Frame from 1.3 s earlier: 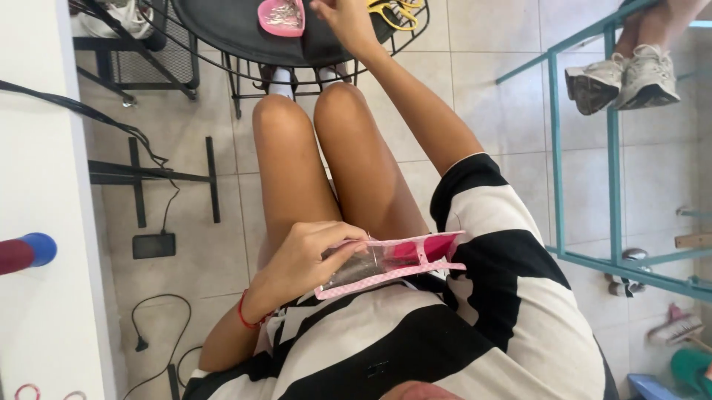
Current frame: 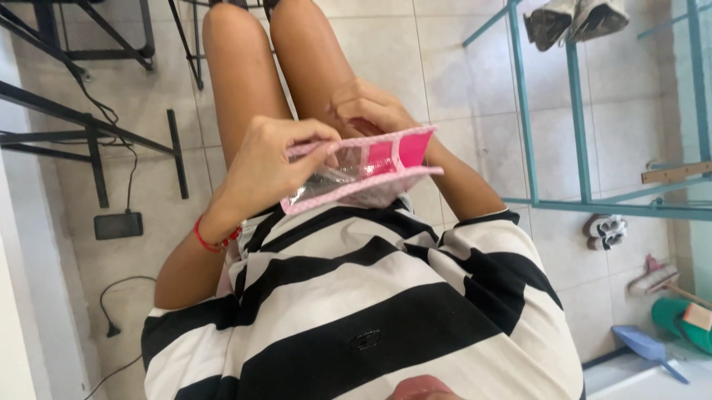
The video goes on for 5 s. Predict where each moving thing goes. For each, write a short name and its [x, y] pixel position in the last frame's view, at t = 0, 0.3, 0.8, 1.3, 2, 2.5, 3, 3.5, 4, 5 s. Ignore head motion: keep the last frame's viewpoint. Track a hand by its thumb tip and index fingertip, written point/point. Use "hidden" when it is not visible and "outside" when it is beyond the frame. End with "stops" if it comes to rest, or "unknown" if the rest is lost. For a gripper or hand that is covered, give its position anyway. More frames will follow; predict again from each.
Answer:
clear plastic pouch with pink floral trim: [358, 170] [358, 170] [359, 177] [357, 174] [357, 168] [358, 167] [359, 168] [362, 167] [350, 158] [333, 153]
left hand: [336, 150]/[341, 149] [329, 142]/[336, 147] [339, 156]/[346, 152] [332, 160]/[337, 151] [328, 142]/[333, 144] [326, 147]/[327, 146] [327, 147]/[334, 152] [332, 143]/[334, 150] [331, 135]/[329, 134] [320, 109]/[315, 115]
right hand: [336, 118]/[337, 119] [341, 143]/[341, 136] [338, 109]/[345, 108] [369, 109]/[376, 101] [340, 134]/[337, 127] [353, 137]/[349, 133] [346, 135]/[344, 136] [344, 135]/[345, 133] [381, 128]/[380, 118] [334, 107]/[325, 104]

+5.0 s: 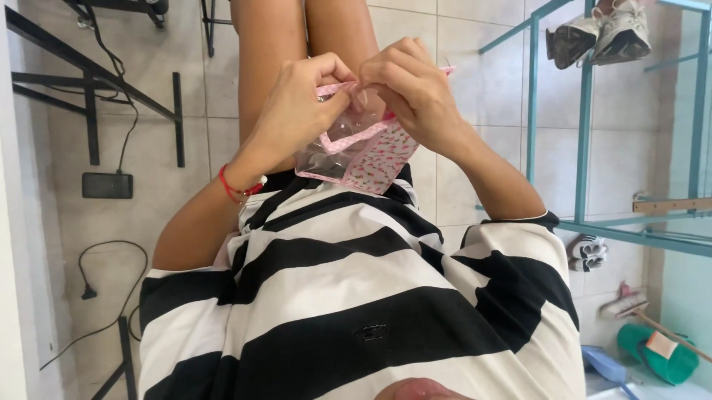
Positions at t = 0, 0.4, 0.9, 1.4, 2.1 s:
clear plastic pouch with pink floral trim: [365, 136] [371, 141] [373, 133] [355, 128] [343, 106]
left hand: [359, 89]/[353, 95] [365, 95]/[374, 74] [359, 78]/[361, 68] [331, 58]/[332, 53] [297, 47]/[297, 42]
right hand: [372, 89]/[366, 84] [379, 66]/[381, 62] [388, 75]/[384, 72] [356, 49]/[356, 38] [78, 282]/[27, 319]

